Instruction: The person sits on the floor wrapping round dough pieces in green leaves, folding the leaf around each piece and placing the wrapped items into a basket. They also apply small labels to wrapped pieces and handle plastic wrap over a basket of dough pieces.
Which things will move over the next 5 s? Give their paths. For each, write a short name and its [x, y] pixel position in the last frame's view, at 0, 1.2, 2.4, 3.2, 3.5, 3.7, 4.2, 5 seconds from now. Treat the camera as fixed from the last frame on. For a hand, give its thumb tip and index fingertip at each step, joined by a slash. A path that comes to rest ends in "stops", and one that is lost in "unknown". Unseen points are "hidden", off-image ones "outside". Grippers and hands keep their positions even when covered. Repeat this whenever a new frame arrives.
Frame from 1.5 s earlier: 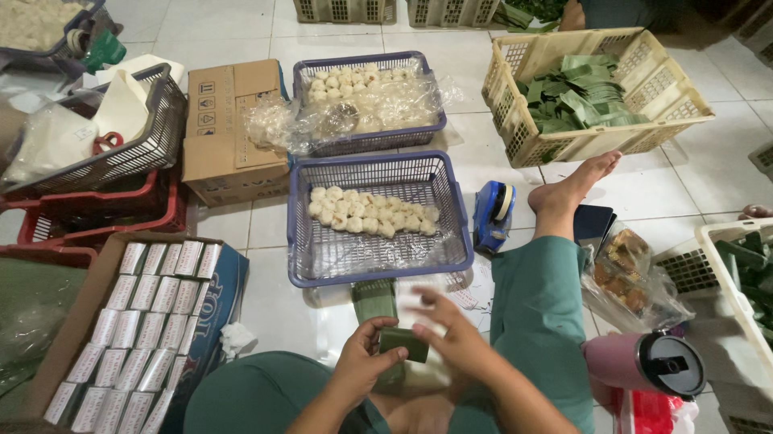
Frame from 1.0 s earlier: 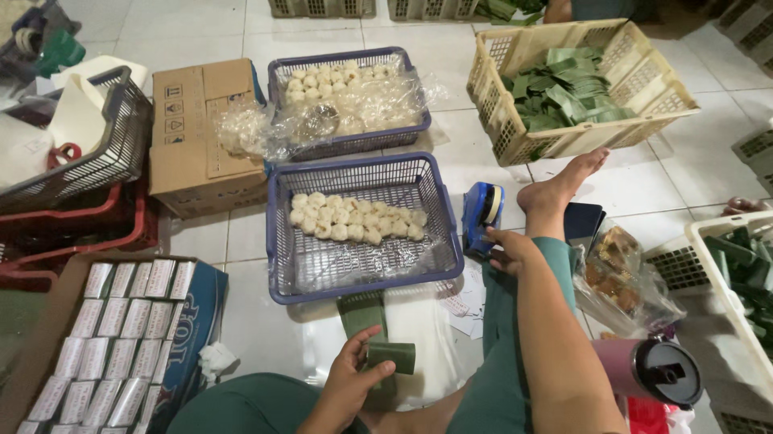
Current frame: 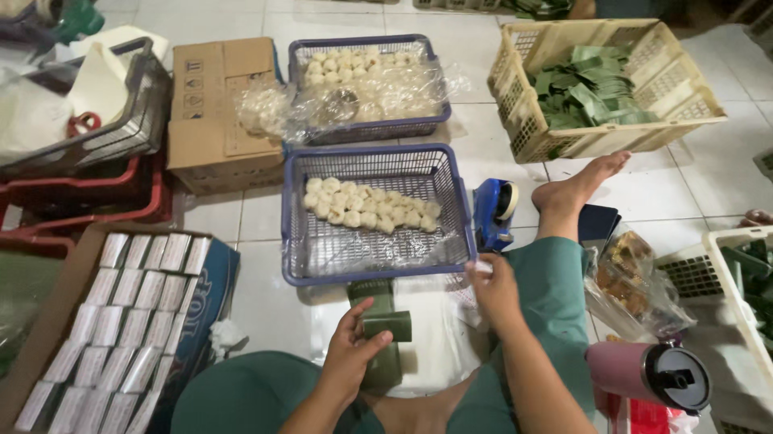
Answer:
green leaf-wrapped packet: [386, 327] [397, 336] [403, 364] [377, 348] [143, 255] [137, 253] [144, 245] [144, 238]
small white printed label: [483, 266] [394, 330] [403, 357] [377, 347] [140, 256] [135, 252] [145, 244] [142, 238]
left hand: [387, 335]/[374, 301] [389, 358]/[395, 342] [401, 376]/[393, 343] [375, 354]/[368, 311] [186, 248]/[148, 240] [171, 249]/[135, 246] [155, 242]/[119, 242] [204, 286]/[194, 283]
right hand: [466, 269]/[475, 259] [415, 337]/[423, 303] [417, 365]/[409, 338] [410, 374]/[414, 314] [428, 355]/[427, 311] [440, 349]/[440, 310] [435, 334]/[441, 305] [433, 324]/[444, 321]

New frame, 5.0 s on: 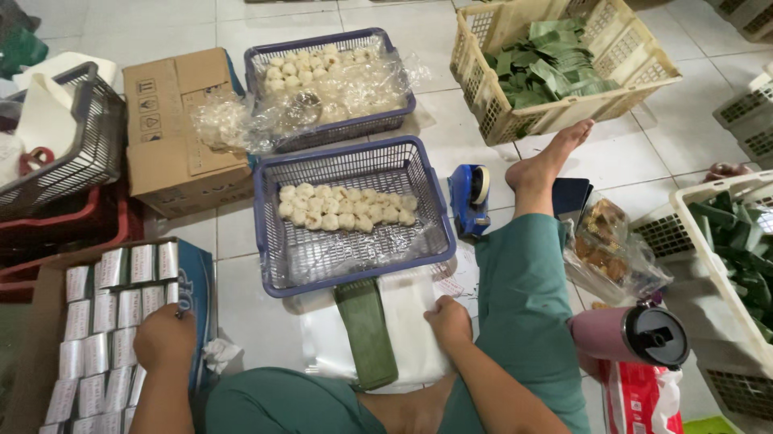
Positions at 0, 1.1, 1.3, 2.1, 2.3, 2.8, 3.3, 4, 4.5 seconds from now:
small translucent plastic sheet: [412, 325] [416, 334] [431, 338] [490, 182] [407, 209] [407, 215] [405, 222] [400, 241] [398, 311]
round white dough piece: [407, 217] [407, 217] [407, 217] [407, 217] [406, 218] [403, 219] [399, 225] [399, 257] [409, 313]
left hand: [190, 309]/[179, 308] [403, 315]/[411, 319] [411, 315]/[427, 321] [423, 312]/[426, 317] [444, 340]/[439, 337] [454, 357]/[441, 351] [453, 365]/[440, 358] [414, 323]/[395, 306] [368, 318]/[380, 299]
right hand: [426, 315]/[437, 310] [425, 310]/[421, 310] [436, 307]/[426, 303] [464, 213]/[461, 195] [402, 218]/[396, 203] [411, 229]/[412, 212] [403, 241]/[407, 221] [409, 259]/[395, 244] [420, 308]/[398, 284]

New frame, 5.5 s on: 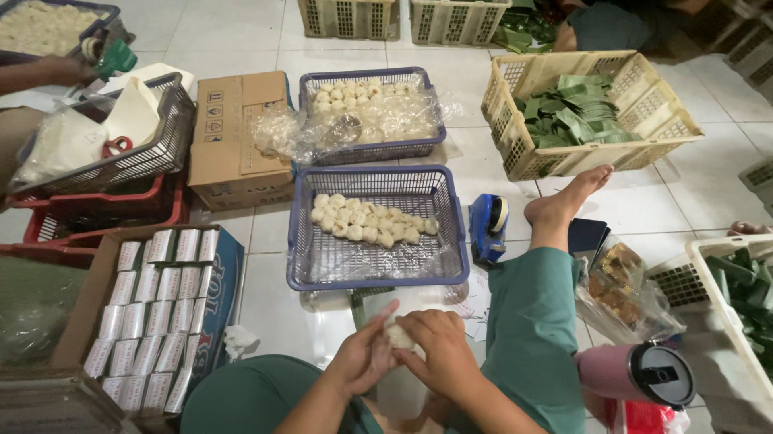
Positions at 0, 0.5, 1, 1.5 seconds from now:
small translucent plastic sheet: [394, 332] [389, 324] [368, 314] [400, 343]
round white dough piece: [399, 336] [384, 317] [358, 299] [399, 346]
left hand: [377, 314]/[398, 301] [360, 300]/[378, 288] [337, 288]/[353, 272] [373, 316]/[408, 314]
right hand: [401, 358]/[401, 320] [416, 378]/[404, 372] [413, 363]/[398, 349] [401, 308]/[400, 304]

